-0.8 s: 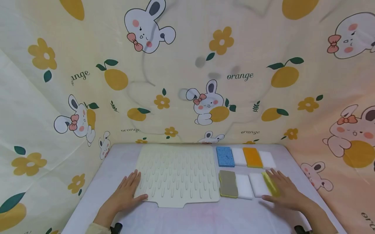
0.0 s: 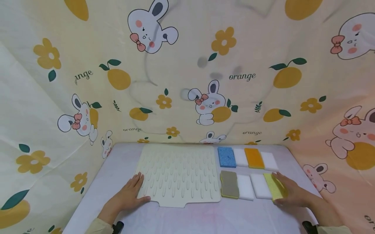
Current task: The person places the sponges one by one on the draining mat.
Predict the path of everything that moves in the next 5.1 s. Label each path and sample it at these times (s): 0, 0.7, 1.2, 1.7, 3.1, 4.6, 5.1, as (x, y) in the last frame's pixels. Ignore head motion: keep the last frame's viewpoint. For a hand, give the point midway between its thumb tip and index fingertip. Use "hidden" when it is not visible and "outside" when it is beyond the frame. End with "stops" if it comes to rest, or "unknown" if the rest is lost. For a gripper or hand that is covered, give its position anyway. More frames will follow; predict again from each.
yellow sponge: (274, 185) (275, 185) (275, 186) (275, 179) (235, 166) (183, 159) (173, 157)
right hand: (276, 187) (277, 186) (277, 187) (278, 180) (237, 166) (185, 160) (176, 157)

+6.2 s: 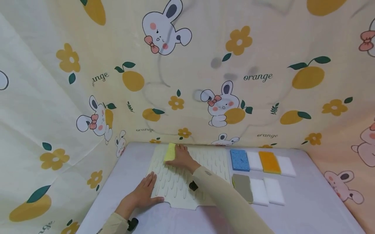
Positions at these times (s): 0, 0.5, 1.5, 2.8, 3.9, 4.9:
right hand: (174, 153) (173, 152) (173, 154) (200, 164) (234, 175) (261, 181)

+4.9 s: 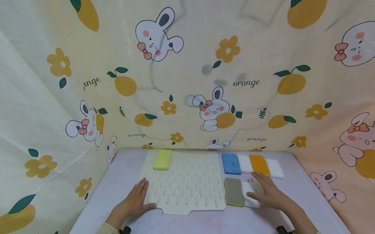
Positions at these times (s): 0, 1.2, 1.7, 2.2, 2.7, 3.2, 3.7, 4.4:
white sponge: hidden (264, 193) (264, 191) (258, 184) (245, 180) (233, 177) (225, 175) (215, 172)
right hand: (252, 183) (265, 191) (266, 190) (260, 183) (246, 180) (235, 176) (228, 174) (218, 171)

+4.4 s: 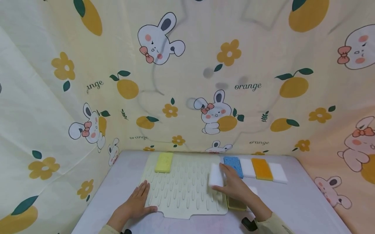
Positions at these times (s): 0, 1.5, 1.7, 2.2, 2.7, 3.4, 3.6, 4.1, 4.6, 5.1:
white sponge: (216, 175) (192, 169) (191, 168) (186, 165) (183, 163) stops
right hand: (219, 175) (196, 168) (194, 167) (189, 164) (186, 162) (184, 162) (183, 162) (183, 162) (187, 162) (199, 163)

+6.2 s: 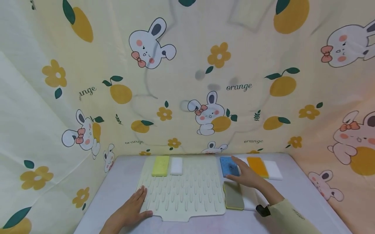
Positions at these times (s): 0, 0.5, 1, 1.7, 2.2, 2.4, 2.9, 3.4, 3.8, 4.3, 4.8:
white sponge: (272, 170) (272, 170) (272, 170) (272, 170) (272, 169) (271, 169) (272, 169) (275, 164) (264, 163) (248, 162) (236, 162)
right hand: (232, 165) (249, 167) (267, 168) (275, 169) (276, 169) (275, 169) (275, 168) (278, 165) (267, 163) (251, 162) (238, 161)

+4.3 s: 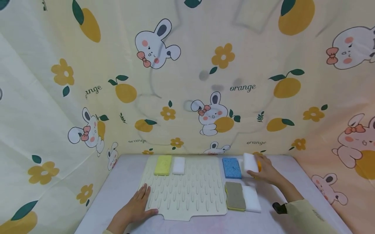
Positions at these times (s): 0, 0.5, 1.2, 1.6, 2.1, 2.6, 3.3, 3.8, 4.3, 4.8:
white sponge: (251, 162) (238, 162) (224, 163) (217, 162) (208, 163) (200, 164) (194, 164) stops
right hand: (254, 163) (241, 162) (227, 163) (220, 162) (212, 162) (204, 164) (198, 164) stops

